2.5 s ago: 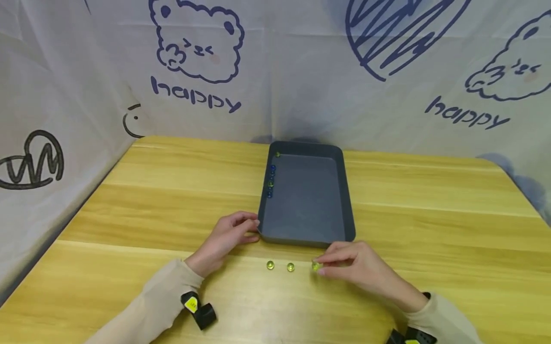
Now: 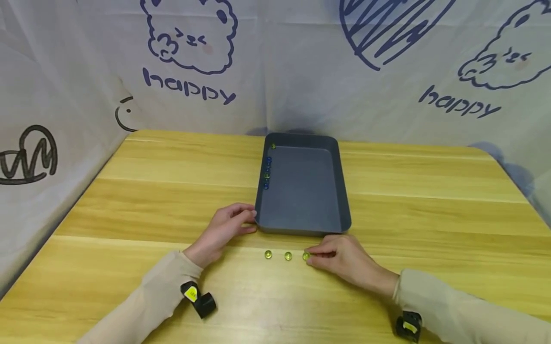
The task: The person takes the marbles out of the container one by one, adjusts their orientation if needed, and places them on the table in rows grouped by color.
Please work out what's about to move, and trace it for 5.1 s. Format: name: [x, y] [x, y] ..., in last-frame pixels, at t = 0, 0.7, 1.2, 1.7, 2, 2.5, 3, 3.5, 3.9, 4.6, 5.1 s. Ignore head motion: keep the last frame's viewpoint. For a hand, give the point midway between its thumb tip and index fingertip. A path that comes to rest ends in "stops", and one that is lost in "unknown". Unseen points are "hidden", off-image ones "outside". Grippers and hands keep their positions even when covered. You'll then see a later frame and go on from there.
right hand: [302, 253] [302, 253] [303, 253] [309, 250] [318, 241] [316, 175] [285, 137] [268, 158] [267, 165] [266, 175] [265, 176]

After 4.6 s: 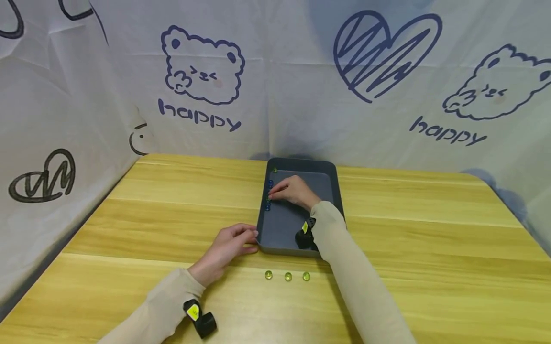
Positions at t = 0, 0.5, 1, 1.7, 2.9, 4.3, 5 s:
yellow-green glass marble: [269, 199] [270, 199] [270, 195] [279, 166] [304, 169] [334, 213] [340, 232]
right hand: [268, 195] [267, 196] [267, 193] [277, 167] [303, 171] [329, 211] [336, 230]

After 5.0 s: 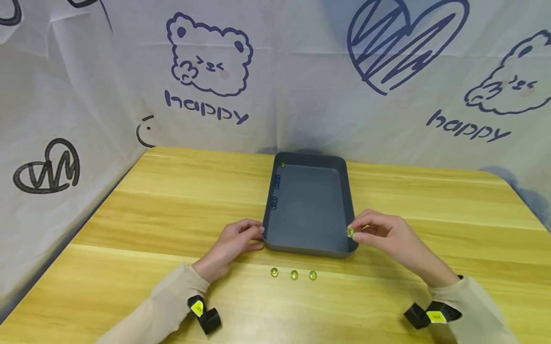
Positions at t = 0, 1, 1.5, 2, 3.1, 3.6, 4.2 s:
yellow-green glass marble: [350, 232] [350, 259] [351, 270] [342, 270] [336, 274] stops
right hand: [345, 229] [346, 254] [347, 263] [339, 266] [331, 269] stops

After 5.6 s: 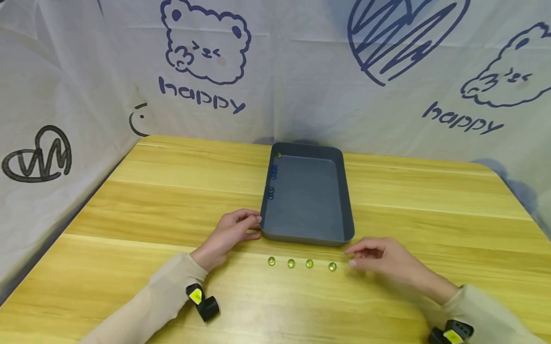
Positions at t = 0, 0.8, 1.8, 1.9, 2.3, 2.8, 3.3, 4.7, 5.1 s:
yellow-green glass marble: [279, 155] [279, 155] [279, 155] [279, 155] [279, 155] [277, 158] [276, 160] [301, 134] [324, 137]
right hand: [342, 252] [329, 145] [283, 145] [280, 149] [276, 152] [275, 156] [275, 158] [299, 136] [318, 140]

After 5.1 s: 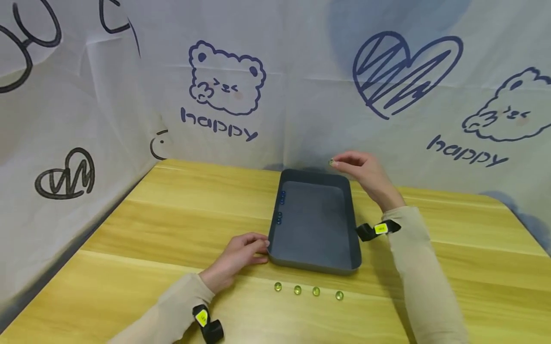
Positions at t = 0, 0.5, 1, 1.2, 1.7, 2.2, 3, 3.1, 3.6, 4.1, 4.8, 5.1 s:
yellow-green glass marble: [331, 162] [345, 198] [356, 221] [362, 233] [373, 271] [371, 280] [369, 287] [368, 288] [367, 290] stops
right hand: [326, 165] [340, 197] [352, 220] [356, 229] [367, 265] [366, 274] [365, 282] [364, 282] [362, 284] stops

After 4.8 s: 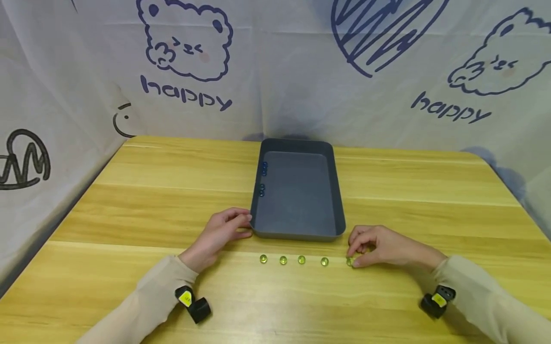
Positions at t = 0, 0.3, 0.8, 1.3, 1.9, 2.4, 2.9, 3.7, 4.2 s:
right hand: [344, 257] [344, 257] [343, 256] [344, 256] [344, 251] [358, 230] [362, 196] [297, 145] [272, 157]

